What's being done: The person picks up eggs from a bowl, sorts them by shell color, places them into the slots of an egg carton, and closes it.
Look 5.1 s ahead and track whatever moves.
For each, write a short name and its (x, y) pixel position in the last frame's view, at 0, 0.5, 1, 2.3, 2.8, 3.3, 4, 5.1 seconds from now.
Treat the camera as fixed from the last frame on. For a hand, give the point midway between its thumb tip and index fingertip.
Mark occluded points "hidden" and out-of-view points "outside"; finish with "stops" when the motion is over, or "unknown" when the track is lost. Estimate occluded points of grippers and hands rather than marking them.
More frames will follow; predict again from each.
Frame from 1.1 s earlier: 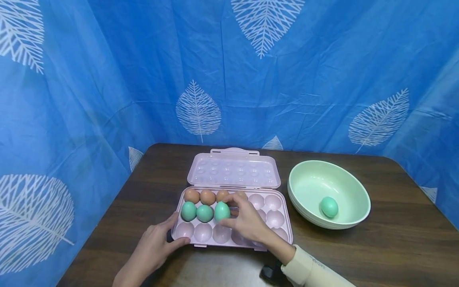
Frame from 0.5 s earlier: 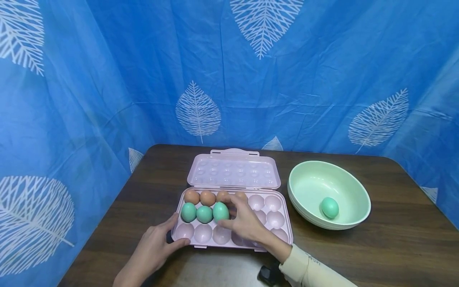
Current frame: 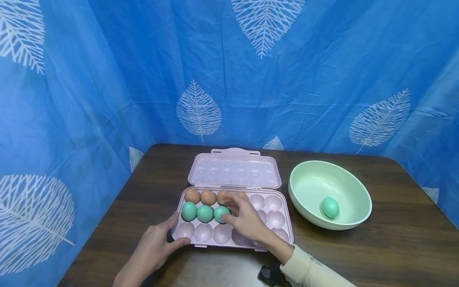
green egg: (330, 207) (330, 207) (330, 207) (330, 207) (330, 207) (330, 207) (330, 208) (308, 199)
right hand: (221, 207) (221, 208) (224, 209) (277, 204) (299, 201) (321, 196) (332, 200) (310, 197)

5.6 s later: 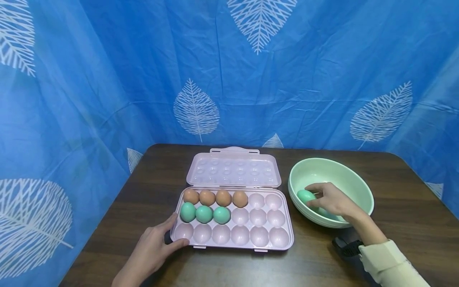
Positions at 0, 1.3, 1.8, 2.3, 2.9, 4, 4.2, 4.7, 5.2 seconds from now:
green egg: (306, 198) (292, 185) (268, 194) (247, 204) (239, 212) stops
right hand: (307, 199) (293, 186) (268, 197) (247, 207) (238, 217) (240, 215) (241, 212) (264, 166) (268, 153)

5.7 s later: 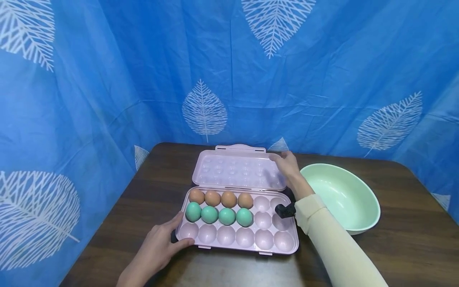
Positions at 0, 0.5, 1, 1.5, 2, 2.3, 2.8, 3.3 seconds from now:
pink plastic egg carton lid: (240, 169) (240, 161) (241, 166) (237, 198) (235, 208) (236, 212) stops
left hand: (190, 228) (190, 228) (189, 228) (191, 231) (185, 220) (195, 221) (207, 232) (207, 234)
right hand: (280, 154) (289, 141) (288, 159) (282, 213) (272, 230) (269, 238) stops

